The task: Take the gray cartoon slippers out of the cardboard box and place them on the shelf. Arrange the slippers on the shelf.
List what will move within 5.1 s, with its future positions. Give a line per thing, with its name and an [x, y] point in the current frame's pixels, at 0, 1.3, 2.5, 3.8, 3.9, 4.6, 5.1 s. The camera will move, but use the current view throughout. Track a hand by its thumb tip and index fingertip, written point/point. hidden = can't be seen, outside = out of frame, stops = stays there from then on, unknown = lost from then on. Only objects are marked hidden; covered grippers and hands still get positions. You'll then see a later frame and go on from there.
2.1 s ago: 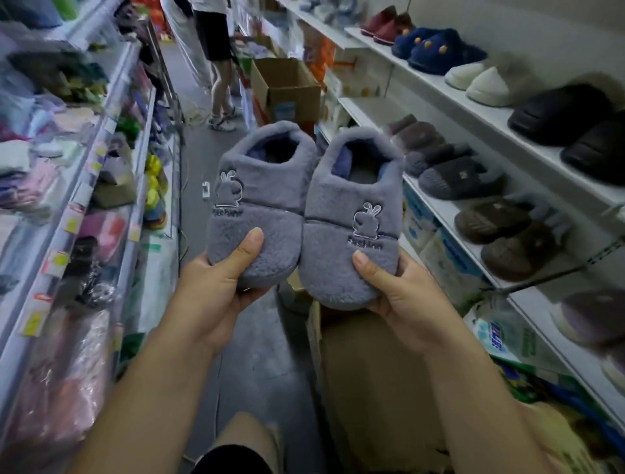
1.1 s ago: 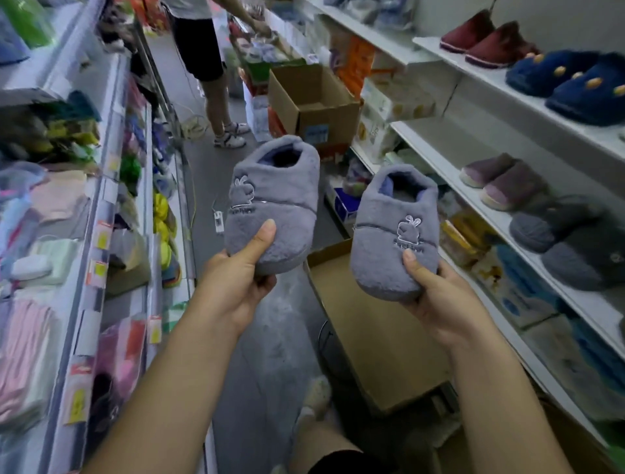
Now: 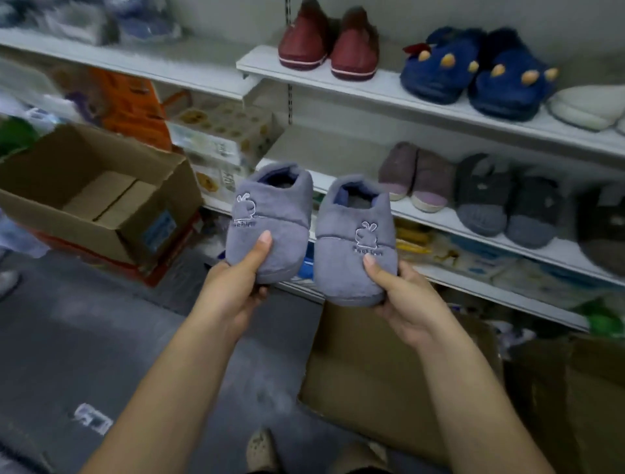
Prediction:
gray plush bunny slipper: [270, 223] [292, 143] stops
gray plush bunny slipper: [354, 239] [329, 162] stops
red leather slipper: [354, 45] [354, 45] [354, 45] [344, 48] [341, 43] [346, 51] [346, 51]
left hand: [267, 234]/[270, 243] [290, 174]/[282, 154] [279, 144]/[276, 127] [302, 30]/[296, 30] [296, 17]/[289, 14] outside outside
right hand: [364, 259]/[361, 248] [308, 178]/[340, 179] [302, 163]/[328, 145] [330, 29]/[354, 44] [331, 13]/[353, 22] outside outside

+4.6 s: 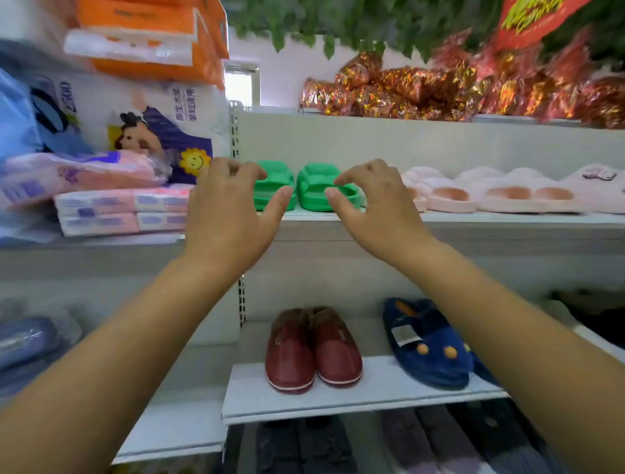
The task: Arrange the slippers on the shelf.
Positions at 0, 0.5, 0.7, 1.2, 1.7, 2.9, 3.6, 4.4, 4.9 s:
blue plush slipper with orange claws: [483, 347] [483, 347] [483, 347] [483, 347] [483, 347] [486, 339] [480, 338] [493, 357] [493, 357]
left hand: [288, 186]/[262, 175] [283, 196]/[263, 198] [291, 194]/[266, 189] [419, 201]/[403, 180] [414, 202]/[395, 199] [450, 374]/[425, 338] [438, 371]/[420, 336] [572, 375]/[543, 354] [576, 382]/[544, 346]
right hand: [330, 189]/[335, 185] [323, 199]/[332, 195] [340, 197]/[345, 189] [466, 205]/[464, 203] [467, 204]/[461, 202] [497, 363]/[503, 335] [486, 365]/[500, 333] [590, 350]/[601, 336] [594, 357]/[599, 340]

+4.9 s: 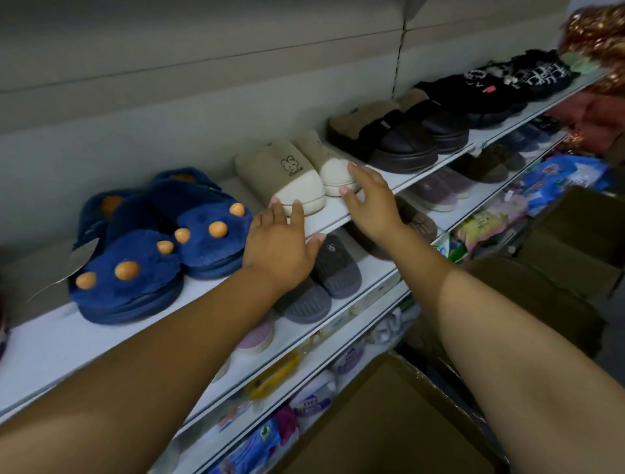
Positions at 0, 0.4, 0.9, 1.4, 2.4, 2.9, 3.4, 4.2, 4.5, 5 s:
gray ribbed bear slipper: [305, 301] [305, 301] [305, 301] [305, 301] [305, 301] [305, 301] [305, 301] [299, 279] stops
gray ribbed bear slipper: [337, 266] [337, 266] [337, 266] [337, 266] [337, 266] [337, 266] [337, 266] [329, 256] [331, 254] [339, 252]
left hand: [317, 232]/[292, 199] [266, 375]/[262, 344] [209, 389]/[197, 370] [203, 388]/[196, 356] [396, 434]/[368, 377] [420, 382]/[386, 349] [346, 323]/[314, 302] [332, 304]/[283, 295] [334, 302]/[283, 294] [400, 252]/[367, 238]
right hand: [343, 192]/[350, 169] [318, 294]/[322, 277] [258, 352]/[261, 326] [250, 363]/[255, 332] [524, 458]/[518, 389] [555, 379]/[535, 329] [414, 308]/[400, 279] [338, 274]/[333, 249] [340, 271]/[332, 247] [406, 224]/[408, 208]

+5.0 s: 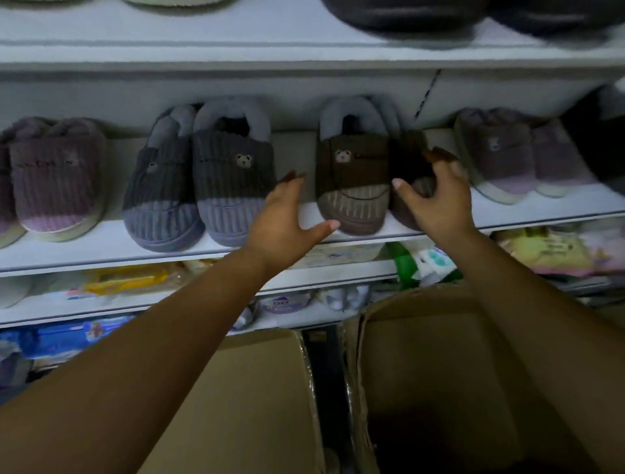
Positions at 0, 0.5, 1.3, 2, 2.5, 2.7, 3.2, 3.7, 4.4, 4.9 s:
left hand: [336, 223]/[305, 173] [367, 229]/[333, 187] [527, 128]/outside [477, 12]/outside outside outside outside outside outside [540, 197]/[494, 178]
right hand: [393, 184]/[420, 160] [400, 194]/[419, 184] outside outside outside outside outside outside outside [561, 195]/[560, 163]

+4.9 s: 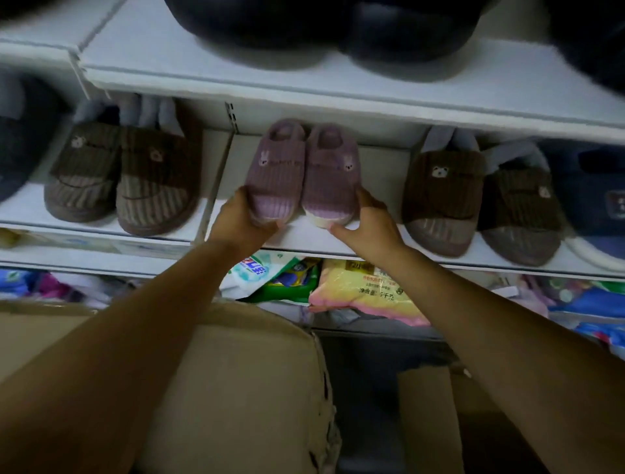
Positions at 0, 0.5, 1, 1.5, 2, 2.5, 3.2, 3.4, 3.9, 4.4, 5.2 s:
small brown bear slipper: [443, 193] [443, 193] [443, 193] [457, 193] [464, 199] stops
left hand: [287, 223]/[257, 195] [291, 224]/[252, 192] [424, 266]/[393, 214] [464, 252]/[436, 224] [582, 233]/[552, 199] outside outside outside unknown
right hand: [329, 227]/[350, 192] [352, 233]/[378, 193] [508, 269]/[548, 242] [499, 255]/[532, 222] [601, 259]/outside outside outside outside unknown

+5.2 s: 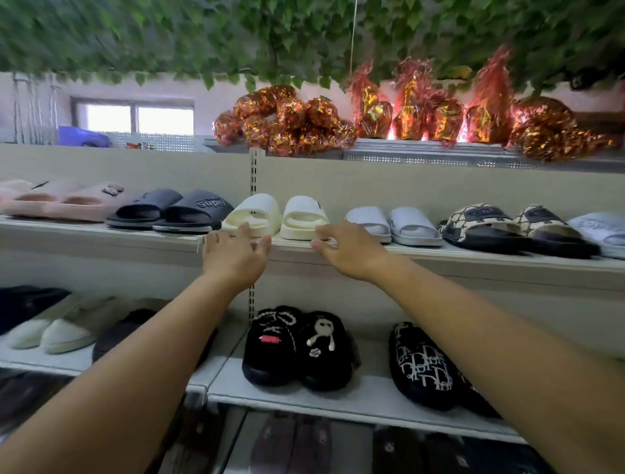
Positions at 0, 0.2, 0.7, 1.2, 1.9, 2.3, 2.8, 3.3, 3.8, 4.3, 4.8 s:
left hand: [264, 236]/[244, 227] [265, 235]/[253, 221] [288, 240]/[271, 224] [514, 247]/[482, 225] [527, 261]/[482, 233] outside/[598, 241] outside outside outside outside outside
right hand: [314, 241]/[317, 235] [303, 242]/[309, 230] [343, 245]/[348, 227] [576, 254]/[576, 236] [581, 270]/[570, 243] outside outside outside outside outside outside

